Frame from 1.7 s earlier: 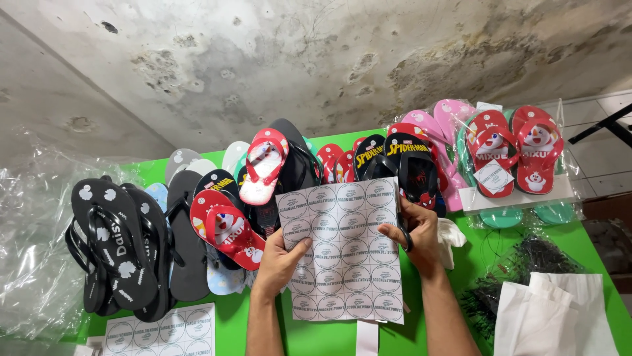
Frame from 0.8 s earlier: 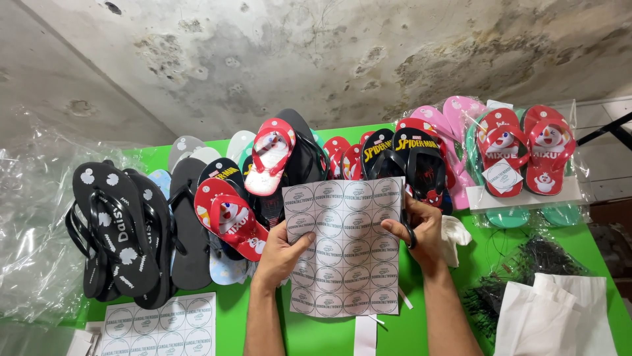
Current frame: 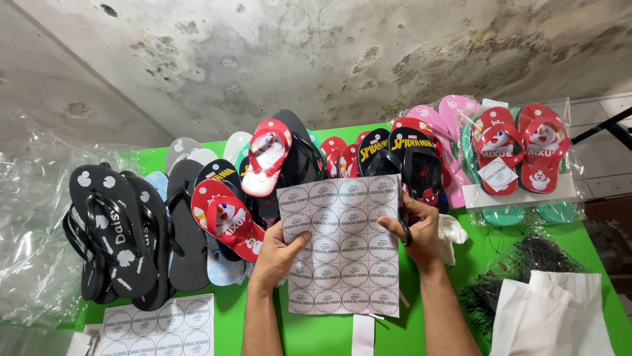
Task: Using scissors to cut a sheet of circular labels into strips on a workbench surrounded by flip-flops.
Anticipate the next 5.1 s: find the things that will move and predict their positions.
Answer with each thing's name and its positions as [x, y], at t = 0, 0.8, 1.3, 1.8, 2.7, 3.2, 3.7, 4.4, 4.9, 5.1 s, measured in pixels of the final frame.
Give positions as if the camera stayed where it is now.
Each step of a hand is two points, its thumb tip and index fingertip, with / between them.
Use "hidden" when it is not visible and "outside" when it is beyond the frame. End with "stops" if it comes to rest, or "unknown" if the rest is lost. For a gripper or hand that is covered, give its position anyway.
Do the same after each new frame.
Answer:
sheet of circular labels: [342, 246] [342, 248] [342, 248] [341, 247] [326, 242] [323, 240] [327, 238] stops
black-handled scissors: [404, 219] [403, 216] [404, 217] [405, 213] [422, 227] [438, 267] [459, 294] [478, 269] [473, 288] [493, 307]
left hand: [312, 231]/[312, 223] [312, 231]/[311, 223] [313, 233]/[313, 223] [312, 231]/[311, 223] [290, 230]/[286, 215] [284, 230]/[280, 213] [290, 234]/[288, 211] [291, 233]/[289, 211] [291, 234]/[290, 212] [293, 234]/[294, 214]
right hand: [374, 219]/[388, 184] [374, 220]/[387, 184] [375, 222]/[387, 188] [378, 218]/[391, 185] [389, 238]/[398, 213] [412, 287]/[407, 256] [458, 325]/[420, 268] [480, 301]/[449, 223] [455, 328]/[451, 219] outside/[461, 214]

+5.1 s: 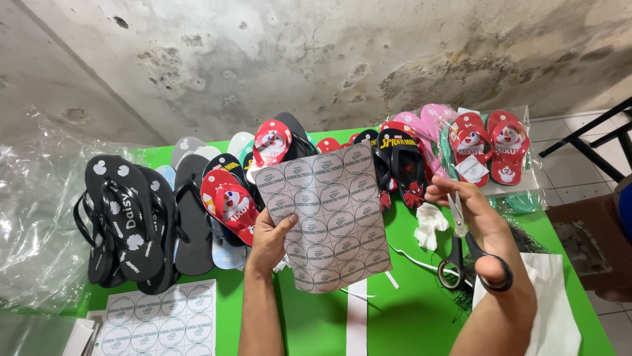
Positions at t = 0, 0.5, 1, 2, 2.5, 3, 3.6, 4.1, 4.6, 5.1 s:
sheet of circular labels: [325, 218] [309, 157] [334, 175] [343, 168] [359, 175] [367, 176] [383, 176] [379, 175] [376, 167] [375, 166]
black-handled scissors: [464, 242] [493, 222] [465, 200] hidden hidden hidden [341, 254] [357, 252] [360, 247] [365, 239]
left hand: [295, 217]/[295, 200] [278, 197]/[277, 186] [336, 206]/[327, 221] [340, 210]/[355, 227] [333, 209]/[353, 210] [308, 205]/[325, 201] [336, 206]/[334, 199] [342, 207]/[338, 203] [340, 203]/[336, 200] [348, 206]/[346, 199]
right hand: [496, 265]/[439, 181] [548, 259]/[499, 153] [452, 193]/[444, 189] outside unknown

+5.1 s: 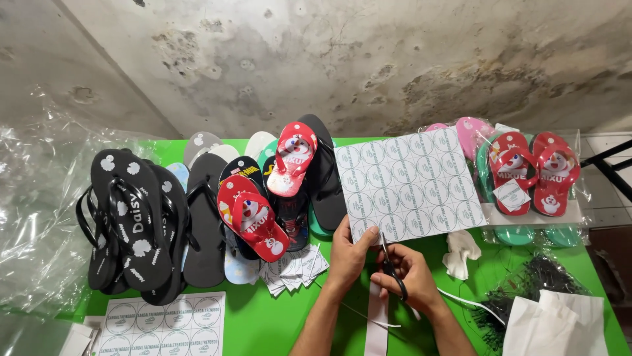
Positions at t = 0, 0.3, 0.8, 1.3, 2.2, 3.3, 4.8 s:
right hand: [370, 277]/[379, 265] [371, 277]/[380, 264] [371, 278]/[378, 266] [372, 277]/[380, 267] [371, 275]/[380, 269] [370, 274]/[378, 269] [372, 274]/[381, 251]

